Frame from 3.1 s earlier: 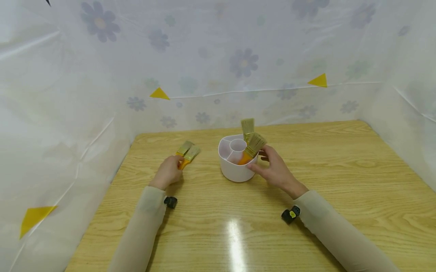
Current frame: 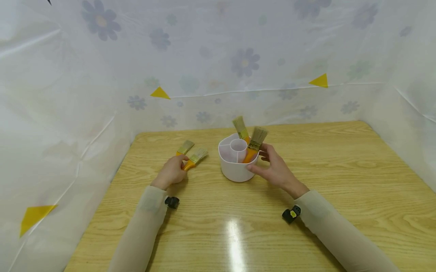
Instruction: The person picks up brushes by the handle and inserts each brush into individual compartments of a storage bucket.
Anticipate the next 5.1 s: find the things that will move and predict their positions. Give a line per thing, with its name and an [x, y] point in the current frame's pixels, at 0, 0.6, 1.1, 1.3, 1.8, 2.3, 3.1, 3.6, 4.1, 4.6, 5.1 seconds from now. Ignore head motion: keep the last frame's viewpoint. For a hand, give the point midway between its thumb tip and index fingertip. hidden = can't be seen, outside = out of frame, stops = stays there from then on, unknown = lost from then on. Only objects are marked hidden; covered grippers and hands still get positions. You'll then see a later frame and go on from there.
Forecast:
paintbrush with orange handle: [190, 163] [191, 163] [191, 162] [191, 161] [192, 160] [192, 159] [192, 153] [191, 149] [191, 146] stops
left hand: [188, 166] [189, 165] [190, 164] [190, 163] [192, 162] [193, 161] [191, 156] [190, 150] [191, 148] [193, 146] [195, 145]

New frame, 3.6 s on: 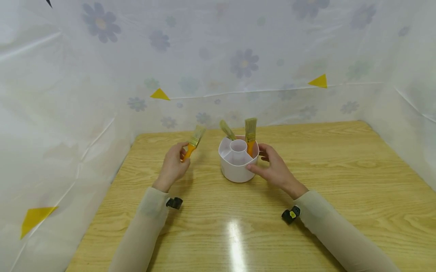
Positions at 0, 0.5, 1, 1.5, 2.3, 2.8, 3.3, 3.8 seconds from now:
paintbrush with orange handle: [191, 150] [191, 147] [193, 145] [194, 144] [197, 144] [201, 146] [204, 148] [206, 148]
left hand: [190, 151] [191, 149] [193, 147] [195, 146] [198, 145] [202, 147] [205, 148] [207, 148]

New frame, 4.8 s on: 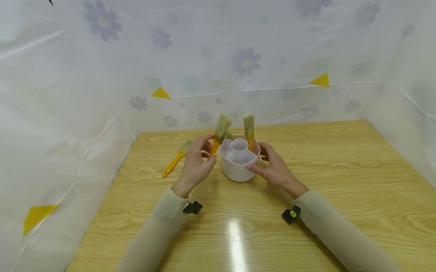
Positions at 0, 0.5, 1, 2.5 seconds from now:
paintbrush with orange handle: hidden [221, 142] [225, 140] [235, 124]

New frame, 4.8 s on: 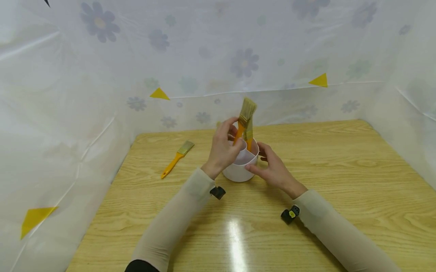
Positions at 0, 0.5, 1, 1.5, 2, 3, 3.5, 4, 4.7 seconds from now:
paintbrush with orange handle: [240, 129] [241, 130] [241, 131] [242, 133] [242, 134] [241, 135] [240, 137] stops

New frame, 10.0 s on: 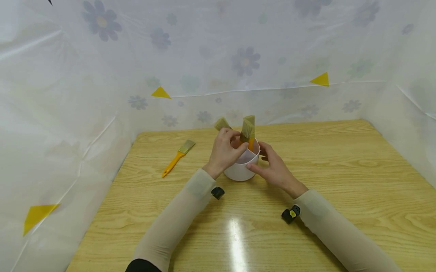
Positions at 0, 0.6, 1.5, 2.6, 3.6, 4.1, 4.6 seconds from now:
left hand: [246, 140] [246, 141] [246, 140] [240, 142] [221, 147] [215, 146] [212, 146]

